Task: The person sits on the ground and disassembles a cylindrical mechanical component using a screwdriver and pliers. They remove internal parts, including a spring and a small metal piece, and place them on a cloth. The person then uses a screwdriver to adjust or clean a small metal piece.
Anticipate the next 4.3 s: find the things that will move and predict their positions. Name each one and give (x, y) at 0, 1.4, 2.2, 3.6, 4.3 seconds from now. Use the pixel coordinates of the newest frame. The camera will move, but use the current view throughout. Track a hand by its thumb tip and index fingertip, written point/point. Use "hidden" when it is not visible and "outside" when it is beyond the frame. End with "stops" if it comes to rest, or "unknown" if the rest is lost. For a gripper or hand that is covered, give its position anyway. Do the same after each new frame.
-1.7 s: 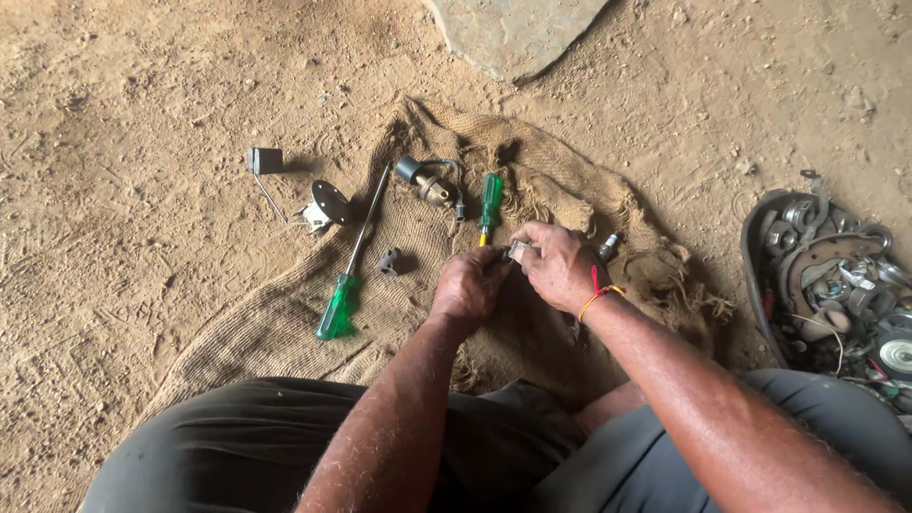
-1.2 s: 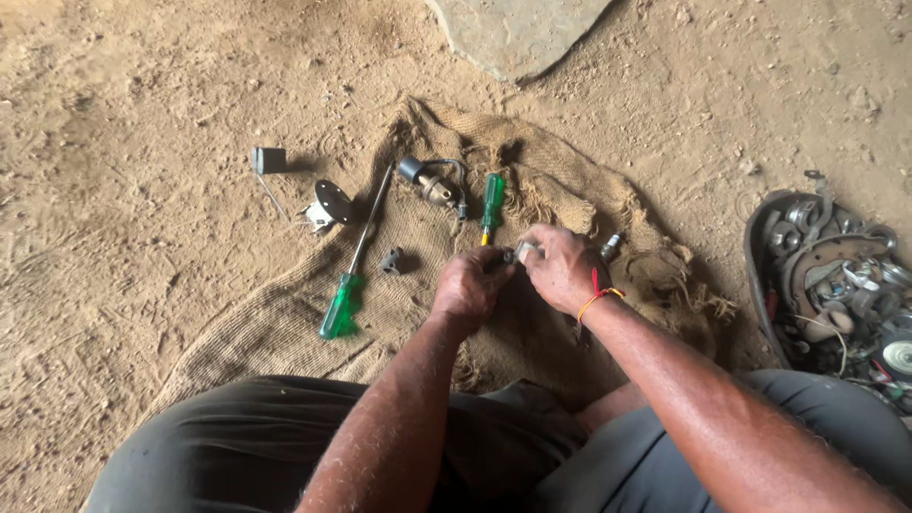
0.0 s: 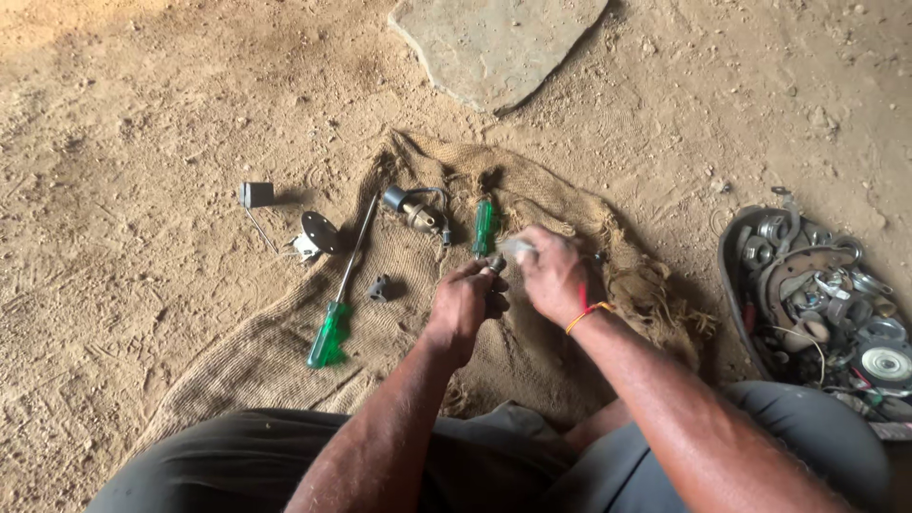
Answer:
small dark metal spark plug: (492, 268) (462, 261) (466, 251) (420, 225) (427, 262)
grey strip of emery paper: (517, 249) (487, 255) (499, 257) (493, 352) (493, 352)
left hand: (486, 272)/(498, 259) (458, 256)/(475, 258) (459, 255)/(474, 257) (429, 230)/(425, 227) (424, 257)/(432, 264)
right hand: (525, 249)/(518, 243) (509, 269)/(488, 249) (524, 276)/(508, 257) (455, 370)/(476, 386) (483, 346)/(490, 345)

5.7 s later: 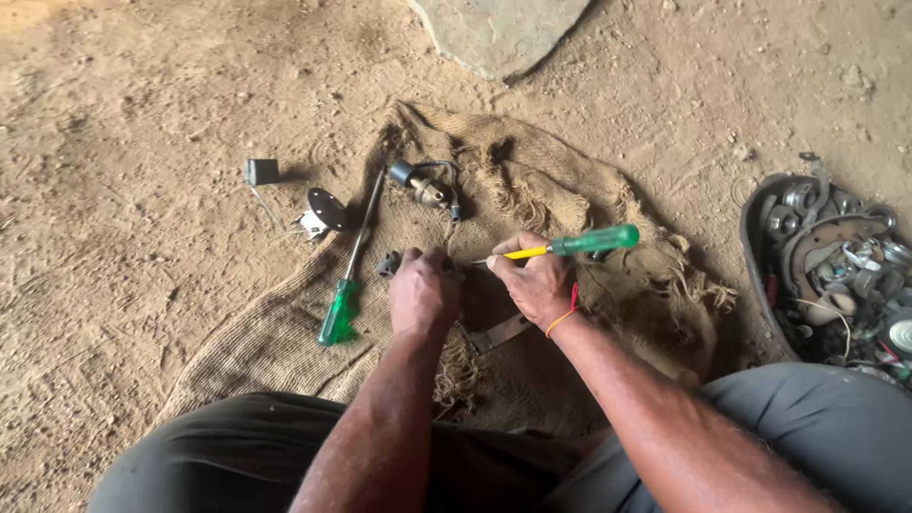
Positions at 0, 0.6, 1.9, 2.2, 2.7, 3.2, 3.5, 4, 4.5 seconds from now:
green-handled screwdriver with yellow shaft: (556, 248) (520, 282) (517, 269) (521, 282) (528, 277) (541, 277) (538, 287) (525, 279) (531, 291)
left hand: (456, 276)/(445, 258) (457, 274)/(447, 258) (453, 257)/(449, 255) (452, 253)/(446, 255) (452, 259)/(446, 261) (453, 255)/(446, 260) (451, 253)/(443, 259) (456, 259)/(448, 259) (458, 254)/(445, 262)
right hand: (493, 262)/(499, 260) (488, 267)/(490, 261) (491, 257)/(491, 248) (490, 267)/(488, 262) (487, 270)/(485, 264) (493, 263)/(492, 256) (493, 275)/(491, 270) (490, 270)/(488, 265) (499, 281)/(489, 273)

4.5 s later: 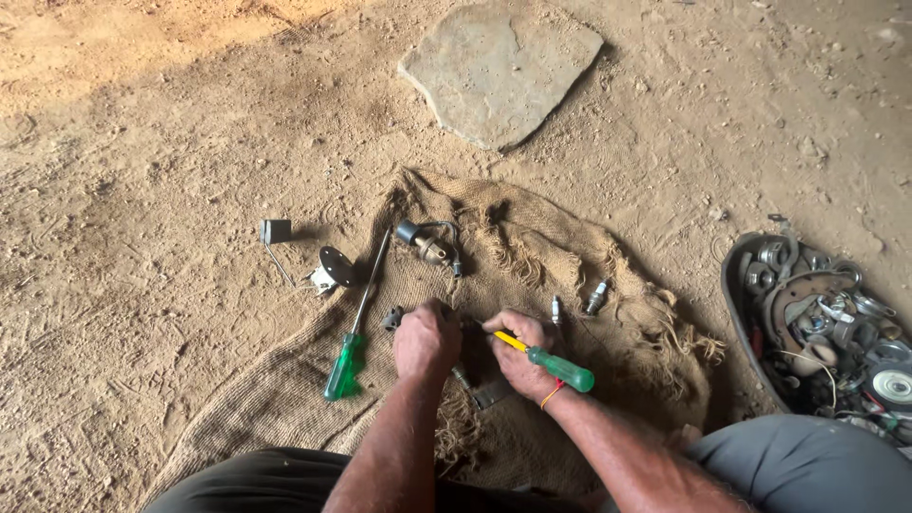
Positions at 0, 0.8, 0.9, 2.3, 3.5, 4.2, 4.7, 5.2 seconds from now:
green-handled screwdriver with yellow shaft: (533, 353) (535, 360) (539, 361) (551, 346) (536, 359) (529, 370) (532, 358) (530, 352)

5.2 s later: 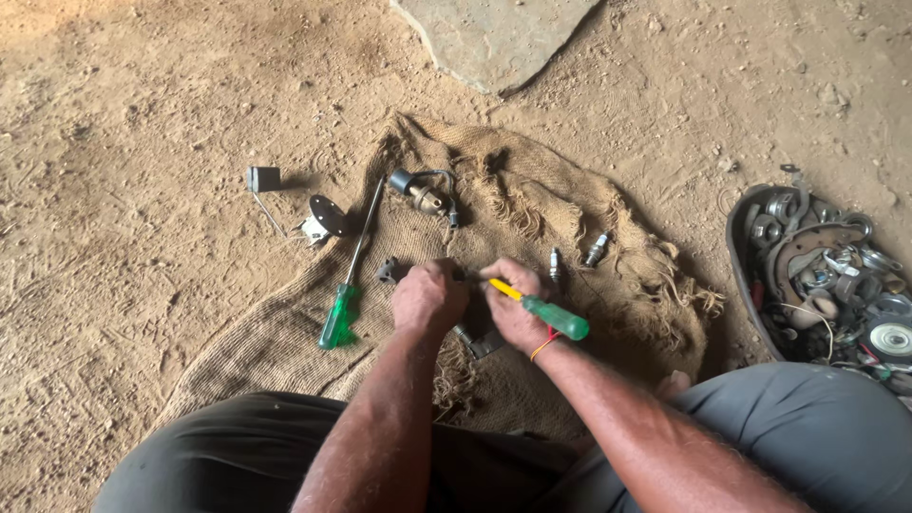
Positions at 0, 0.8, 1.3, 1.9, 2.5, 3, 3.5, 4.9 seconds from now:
green-handled screwdriver with yellow shaft: (527, 302) (525, 329) (541, 306) (543, 307) (538, 314) (534, 316) (537, 298) (540, 298)

